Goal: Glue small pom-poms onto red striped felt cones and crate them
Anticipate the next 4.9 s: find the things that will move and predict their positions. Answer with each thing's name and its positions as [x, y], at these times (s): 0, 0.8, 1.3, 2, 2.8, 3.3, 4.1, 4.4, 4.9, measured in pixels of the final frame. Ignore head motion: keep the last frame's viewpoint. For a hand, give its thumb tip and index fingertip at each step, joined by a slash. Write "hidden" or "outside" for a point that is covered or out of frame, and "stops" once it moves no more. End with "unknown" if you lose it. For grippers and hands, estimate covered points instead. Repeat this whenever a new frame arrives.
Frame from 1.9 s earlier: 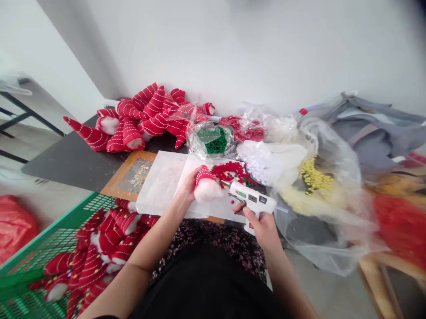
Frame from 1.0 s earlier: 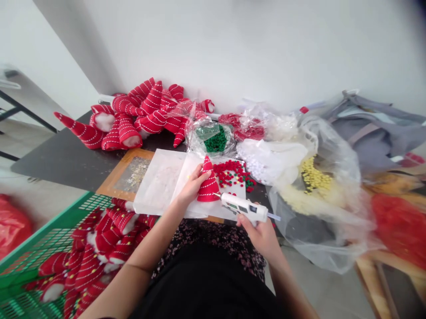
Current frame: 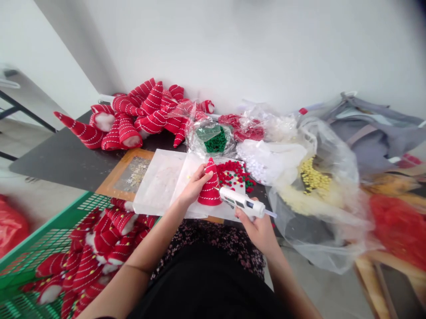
white hot glue gun: [243, 204] [243, 206] [249, 198] [250, 207] [246, 214] [245, 205] [250, 197] [249, 197] [244, 194]
left hand: [213, 172]/[213, 169] [213, 172]/[213, 168] [211, 171]/[211, 167] [215, 171]/[212, 168] [223, 173]/[216, 171] [224, 174]/[218, 172] [215, 173]/[213, 169] [216, 173]/[213, 169] [212, 174]/[213, 170]
right hand: [238, 209]/[239, 212] [239, 211]/[240, 211] [242, 203]/[239, 212] [244, 210]/[245, 212] [242, 217]/[244, 221] [240, 207]/[242, 209] [243, 202]/[243, 213] [243, 203]/[243, 211] [238, 198]/[240, 198]

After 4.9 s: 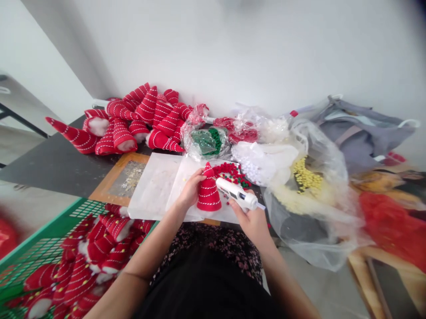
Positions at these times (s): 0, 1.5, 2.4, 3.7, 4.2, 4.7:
red striped felt cone: [209, 191] [212, 194] [213, 199] [213, 195] [207, 194] [205, 196]
white hot glue gun: [238, 195] [246, 192] [238, 190] [259, 203] hidden hidden
right hand: [232, 200]/[235, 199] [239, 197]/[236, 205] [232, 196]/[229, 199] [254, 203]/[260, 216] [233, 185]/[228, 184] [221, 176]/[219, 177]

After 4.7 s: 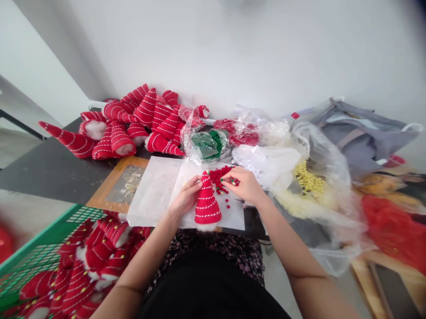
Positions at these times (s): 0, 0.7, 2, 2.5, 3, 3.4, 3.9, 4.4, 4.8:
small green pom-pom: [222, 181] [204, 179] [197, 178] stops
small green pom-pom: hidden hidden [231, 220] [238, 223] [209, 195] stops
right hand: [223, 181]/[221, 183] [230, 180]/[228, 183] [224, 191]/[221, 192] [241, 225]/[234, 227] [208, 195]/[207, 187] [229, 208]/[225, 209] [227, 198]/[221, 196] [228, 202]/[223, 201] [225, 200]/[220, 195]

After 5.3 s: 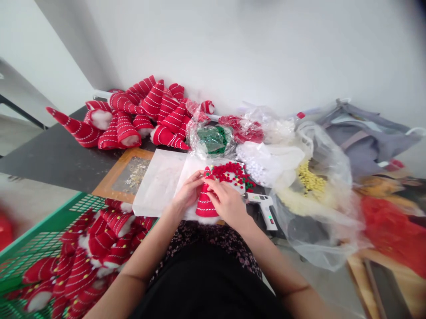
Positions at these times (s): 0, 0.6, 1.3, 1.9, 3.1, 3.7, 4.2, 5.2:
red striped felt cone: [207, 197] [199, 192] [203, 192] [205, 192] [209, 192] [205, 191] stops
small green pom-pom: [207, 174] [194, 169] [200, 169] [201, 169] [207, 169] [201, 166] [196, 165] [200, 166]
small white pom-pom: hidden hidden hidden [243, 163] [214, 192] [209, 190] [204, 188] [207, 190]
left hand: [206, 179]/[206, 175] [194, 173]/[195, 171] [201, 173]/[200, 170] [203, 173]/[201, 170] [208, 174]/[207, 171] [202, 172]/[201, 168] [197, 170]/[197, 166] [200, 171]/[200, 168]
right hand: [211, 190]/[203, 183] [213, 190]/[210, 192] [212, 202]/[207, 204] [245, 165]/[240, 166] [240, 189]/[234, 188] [237, 190]/[228, 189] [225, 186]/[225, 190] [228, 175]/[225, 176]

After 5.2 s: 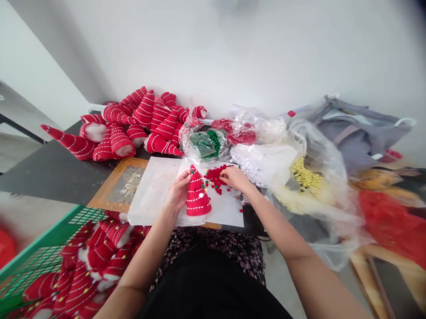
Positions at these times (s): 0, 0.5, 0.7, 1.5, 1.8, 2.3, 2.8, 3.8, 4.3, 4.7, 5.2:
red striped felt cone: [197, 195] [199, 193] [199, 193] [195, 193] [195, 193] [195, 194] [192, 194] [166, 213] [152, 240] [123, 262] hidden
small green pom-pom: [192, 171] [198, 171] [198, 170] [189, 170] [189, 170] [191, 171] [189, 171] [153, 184] [137, 206] [109, 229] hidden
small green pom-pom: [203, 187] [202, 186] [202, 185] [201, 183] [201, 183] hidden hidden [170, 198] hidden hidden hidden
small white pom-pom: [201, 195] [201, 194] [201, 193] [201, 191] [201, 191] [202, 192] [192, 197] [168, 209] [158, 231] [137, 250] hidden
small yellow pom-pom: hidden [203, 194] [201, 194] [193, 195] [193, 196] [194, 197] [192, 197] [158, 217] [148, 243] [128, 264] hidden
small yellow pom-pom: hidden hidden hidden hidden hidden [197, 176] [193, 179] [159, 193] [139, 213] [119, 234] hidden
left hand: [193, 177]/[193, 173] [198, 175]/[196, 173] [197, 175]/[194, 174] [190, 175]/[189, 172] [190, 175]/[189, 173] [190, 176]/[189, 173] [189, 176]/[188, 173] [155, 190]/[157, 184] [135, 214]/[139, 205] [103, 238]/[106, 230] [94, 205]/[91, 198]
right hand: [223, 178]/[220, 179] [204, 192]/[204, 198] [205, 191]/[204, 195] [215, 165]/[211, 164] [205, 171]/[205, 174] [198, 175]/[196, 178] [194, 197]/[194, 200] [176, 200]/[157, 196] [165, 215]/[133, 220] [166, 217]/[140, 216] [258, 209]/[261, 208]

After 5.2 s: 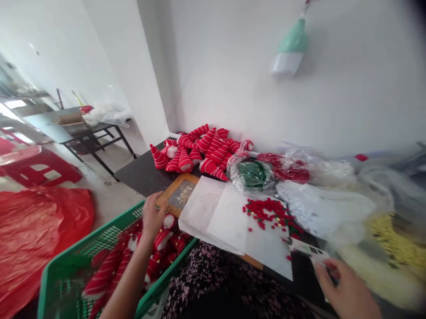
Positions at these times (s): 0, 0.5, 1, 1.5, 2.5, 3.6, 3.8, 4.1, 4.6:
red striped felt cone: [213, 168] [209, 169] [237, 215] [250, 219] [248, 222] [249, 223] [249, 222] [245, 217] [245, 220]
left hand: [164, 201]/[162, 195] [215, 175]/[214, 170] [235, 202]/[233, 202] [252, 226]/[245, 213] [252, 235]/[249, 224] [239, 219]/[242, 215] [236, 224]/[243, 224] [242, 233]/[244, 228] [240, 234]/[242, 219]
right hand: [314, 263]/[319, 264] [317, 264]/[325, 262] [239, 222]/[243, 203] [261, 221]/[254, 215] [255, 230]/[252, 219] [255, 239]/[259, 223] [258, 235]/[257, 224] [272, 227]/[256, 222] [257, 238]/[256, 223]

